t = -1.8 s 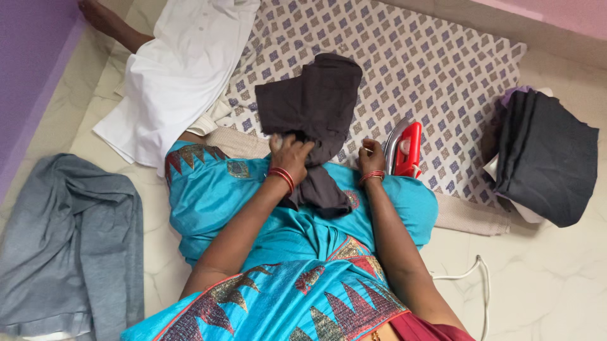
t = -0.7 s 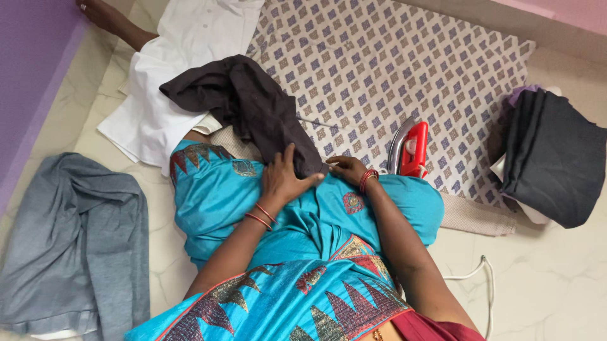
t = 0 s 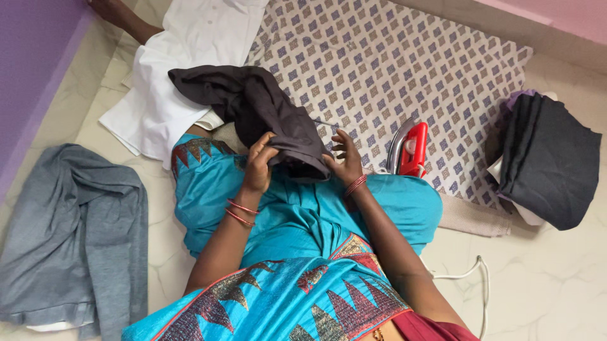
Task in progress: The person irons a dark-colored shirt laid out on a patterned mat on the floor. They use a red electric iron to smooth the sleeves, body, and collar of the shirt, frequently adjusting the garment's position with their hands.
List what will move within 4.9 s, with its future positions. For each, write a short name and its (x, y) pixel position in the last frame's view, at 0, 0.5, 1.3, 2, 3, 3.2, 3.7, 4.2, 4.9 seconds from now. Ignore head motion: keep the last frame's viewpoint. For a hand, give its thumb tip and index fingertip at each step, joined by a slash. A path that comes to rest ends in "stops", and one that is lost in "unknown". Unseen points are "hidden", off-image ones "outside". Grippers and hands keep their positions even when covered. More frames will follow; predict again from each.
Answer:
dark short-sleeved shirt: (260, 112) (256, 113) (293, 120) (286, 78) (285, 76) stops
red electric iron: (410, 150) (410, 150) (410, 150) (410, 150) (421, 136) (399, 126) (371, 110) (367, 109) (364, 85)
left hand: (277, 149)/(281, 142) (267, 146)/(255, 138) (207, 87)/(207, 76) (286, 160)/(287, 126) (287, 151)/(288, 145) (301, 152)/(288, 129) (307, 171)/(287, 124) (303, 178)/(288, 124) (303, 179)/(289, 123)
right hand: (324, 158)/(338, 131) (333, 154)/(329, 146) (418, 73)/(419, 67) (425, 119)/(420, 103) (420, 140)/(431, 135) (396, 130)/(405, 123) (367, 106)/(380, 107) (362, 107)/(373, 103) (365, 83)/(376, 81)

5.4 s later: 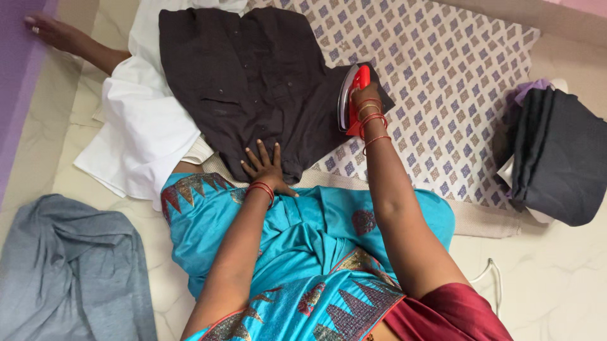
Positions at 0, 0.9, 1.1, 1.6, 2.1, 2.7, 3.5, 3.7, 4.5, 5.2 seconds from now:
red electric iron: (355, 100) (355, 130) (356, 139) (355, 141) (355, 136) (353, 119) (351, 115) (349, 116) (351, 109) (359, 140)
right hand: (356, 88)/(370, 88) (355, 121)/(367, 116) (355, 128)/(368, 124) (355, 130)/(366, 126) (355, 119)/(355, 125) (356, 100)/(364, 103) (352, 97)/(362, 100) (349, 101)/(360, 101) (351, 90)/(362, 93) (359, 120)/(373, 121)

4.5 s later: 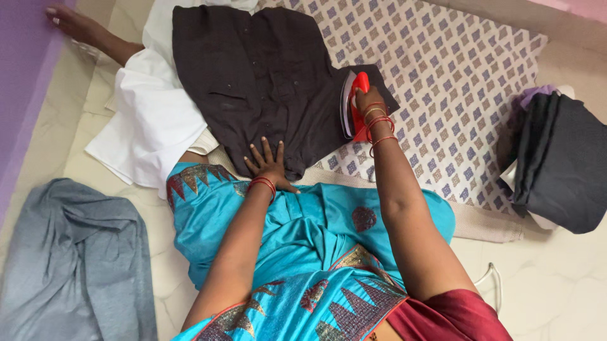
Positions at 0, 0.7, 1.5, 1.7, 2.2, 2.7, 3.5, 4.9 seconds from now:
red electric iron: (357, 106) (363, 138) (365, 147) (365, 151) (365, 147) (364, 126) (365, 118) (382, 153)
left hand: (298, 194)/(280, 140) (298, 193)/(278, 139) (298, 194)/(279, 140) (298, 193)/(279, 139) (297, 194)/(278, 140) (298, 193)/(278, 139) (297, 193)/(278, 139) (288, 174)/(278, 146)
right hand: (357, 88)/(368, 91) (364, 118)/(378, 119) (365, 130)/(377, 132) (367, 136)/(378, 138) (367, 131)/(378, 133) (364, 110)/(377, 113) (367, 102)/(380, 105) (385, 141)/(390, 144)

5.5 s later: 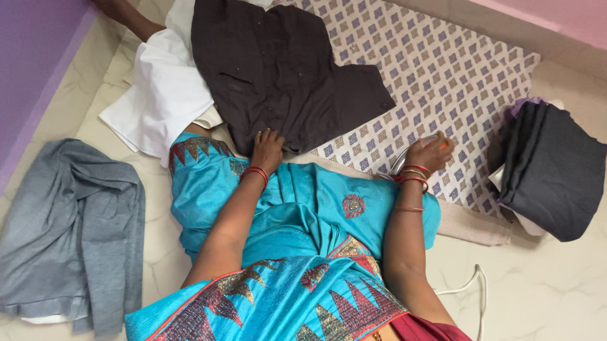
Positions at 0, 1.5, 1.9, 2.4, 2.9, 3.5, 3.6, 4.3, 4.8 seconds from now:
dark short-sleeved shirt: (276, 76) (279, 107) (205, 101) (268, 92) (278, 94) (275, 87) stops
red electric iron: (415, 157) (425, 161) (425, 161) (425, 161) (425, 161) (423, 152) (419, 140) (347, 146) (349, 146)
left hand: (280, 149)/(281, 139) (229, 142)/(227, 132) (197, 138)/(186, 130) (312, 68)/(306, 36) (315, 179)/(323, 162) (323, 186)/(319, 190) (321, 182)/(320, 185) (320, 167)/(314, 141) (324, 180)/(312, 138)
right hand: (421, 142)/(439, 133) (345, 151)/(347, 144) (319, 164)/(316, 157) (374, 143)/(392, 132) (333, 177)/(333, 173) (428, 147)/(444, 144) (419, 143)/(434, 132) (341, 136)/(342, 137) (348, 134)/(349, 135)

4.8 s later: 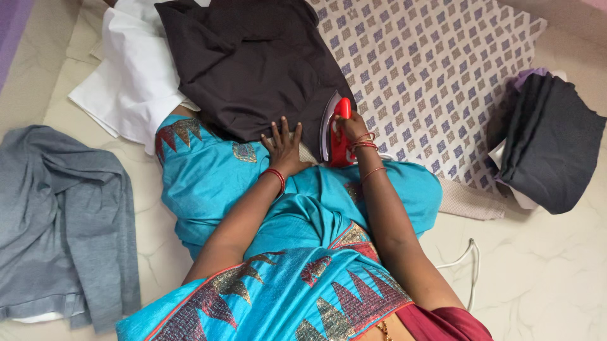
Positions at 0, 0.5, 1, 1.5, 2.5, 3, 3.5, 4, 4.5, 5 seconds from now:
red electric iron: (338, 131) (338, 116) (340, 115) (347, 131) (343, 120) (338, 122) (336, 132) (331, 138) (329, 142) (335, 138)
right hand: (335, 117)/(337, 117) (340, 101)/(340, 100) (342, 98)/(344, 99) (350, 115)/(350, 122) (338, 104)/(341, 108) (333, 107)/(336, 112) (328, 119)/(332, 125) (323, 130)/(324, 131) (320, 140)/(325, 136) (328, 131)/(334, 133)

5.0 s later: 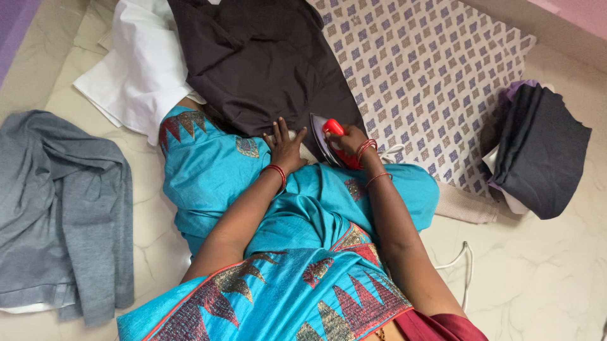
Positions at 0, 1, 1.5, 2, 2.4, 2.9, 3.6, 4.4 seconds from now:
red electric iron: (335, 141) (347, 139) (349, 140) (353, 134) (352, 139) (342, 127) (341, 120) (347, 136)
right hand: (327, 135)/(333, 137) (357, 119)/(353, 127) (359, 118)/(356, 128) (366, 108)/(362, 119) (363, 116)/(360, 126) (344, 114)/(347, 117) (345, 97)/(347, 103) (354, 117)/(355, 123)

